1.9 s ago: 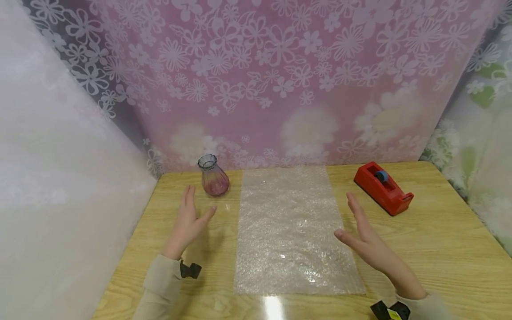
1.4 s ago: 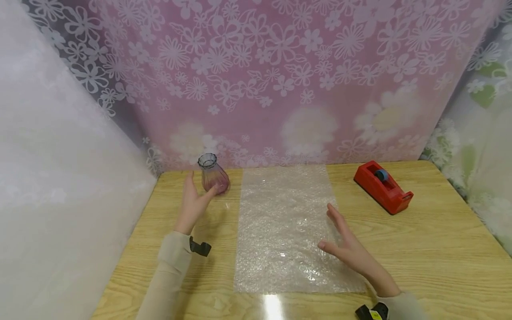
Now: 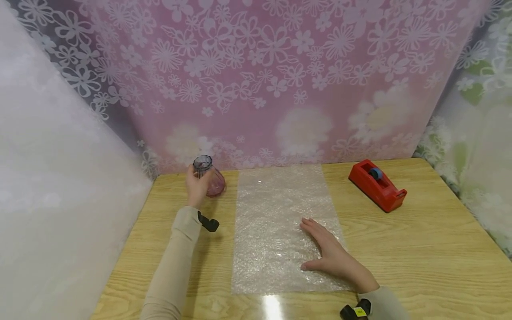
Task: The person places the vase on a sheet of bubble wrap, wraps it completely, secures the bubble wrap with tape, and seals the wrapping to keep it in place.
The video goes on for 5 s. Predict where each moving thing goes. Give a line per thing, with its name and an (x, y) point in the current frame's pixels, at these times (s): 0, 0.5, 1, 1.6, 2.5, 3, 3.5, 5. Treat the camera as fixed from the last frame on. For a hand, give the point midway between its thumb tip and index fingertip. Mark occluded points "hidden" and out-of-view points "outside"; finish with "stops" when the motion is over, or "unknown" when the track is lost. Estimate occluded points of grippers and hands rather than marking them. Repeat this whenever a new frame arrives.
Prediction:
purple and blue glass vase: (210, 177) (212, 174) (215, 175) (235, 190) (273, 221) (290, 233) (296, 230) (293, 252)
left hand: (214, 166) (216, 161) (220, 161) (244, 175) (283, 206) (299, 219) (289, 221) (282, 255)

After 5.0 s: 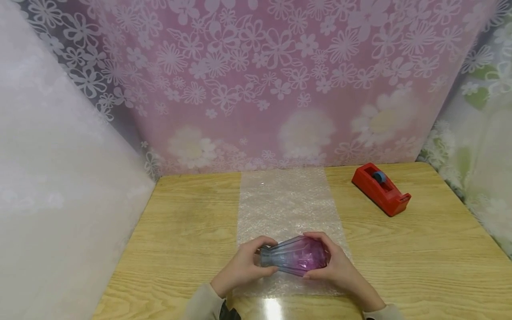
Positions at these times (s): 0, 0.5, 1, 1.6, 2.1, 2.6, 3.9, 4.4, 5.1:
left hand: (284, 257) (306, 278) (309, 261) (314, 258) (313, 258) (311, 256) (307, 252) (308, 255) (306, 250)

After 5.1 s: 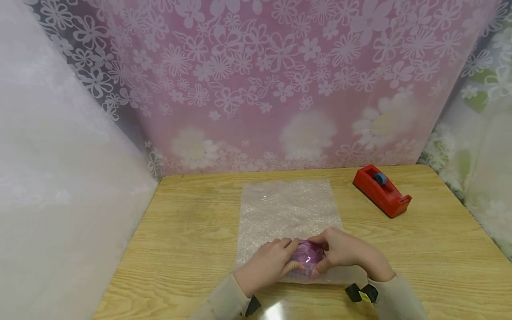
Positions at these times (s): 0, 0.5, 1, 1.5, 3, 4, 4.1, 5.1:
right hand: (313, 256) (312, 257) (312, 255) (313, 254) (312, 248) (313, 246) (313, 246) (320, 256)

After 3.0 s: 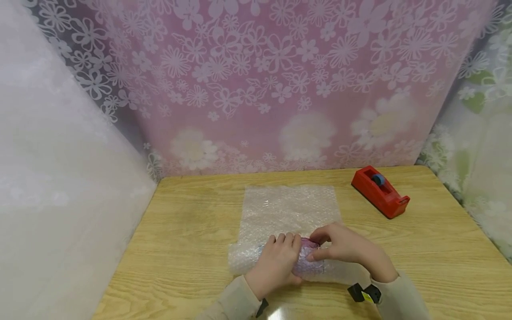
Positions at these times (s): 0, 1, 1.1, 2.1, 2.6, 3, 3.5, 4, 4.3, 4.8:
right hand: (311, 249) (312, 247) (312, 246) (319, 257) (314, 266) (313, 264) (313, 264) (314, 263) (316, 256) (316, 252)

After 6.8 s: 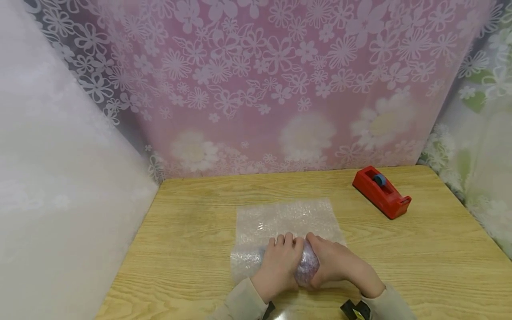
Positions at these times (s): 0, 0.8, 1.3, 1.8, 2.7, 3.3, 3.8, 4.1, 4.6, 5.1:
clear bubble wrap sheet: (290, 242) (291, 245) (293, 246) (293, 246) (295, 245) (295, 244) (296, 244) (296, 244) (296, 248) (295, 253)

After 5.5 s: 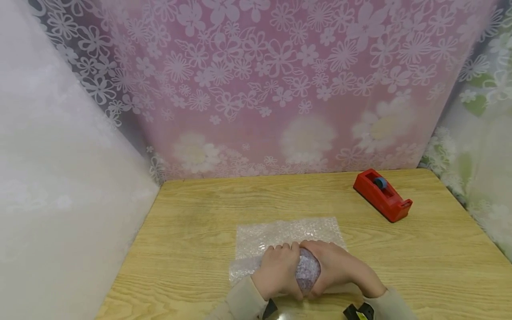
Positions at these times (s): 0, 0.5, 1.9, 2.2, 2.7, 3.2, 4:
left hand: (304, 275) (303, 275) (301, 269) (303, 273) (300, 270) (304, 265) (303, 266)

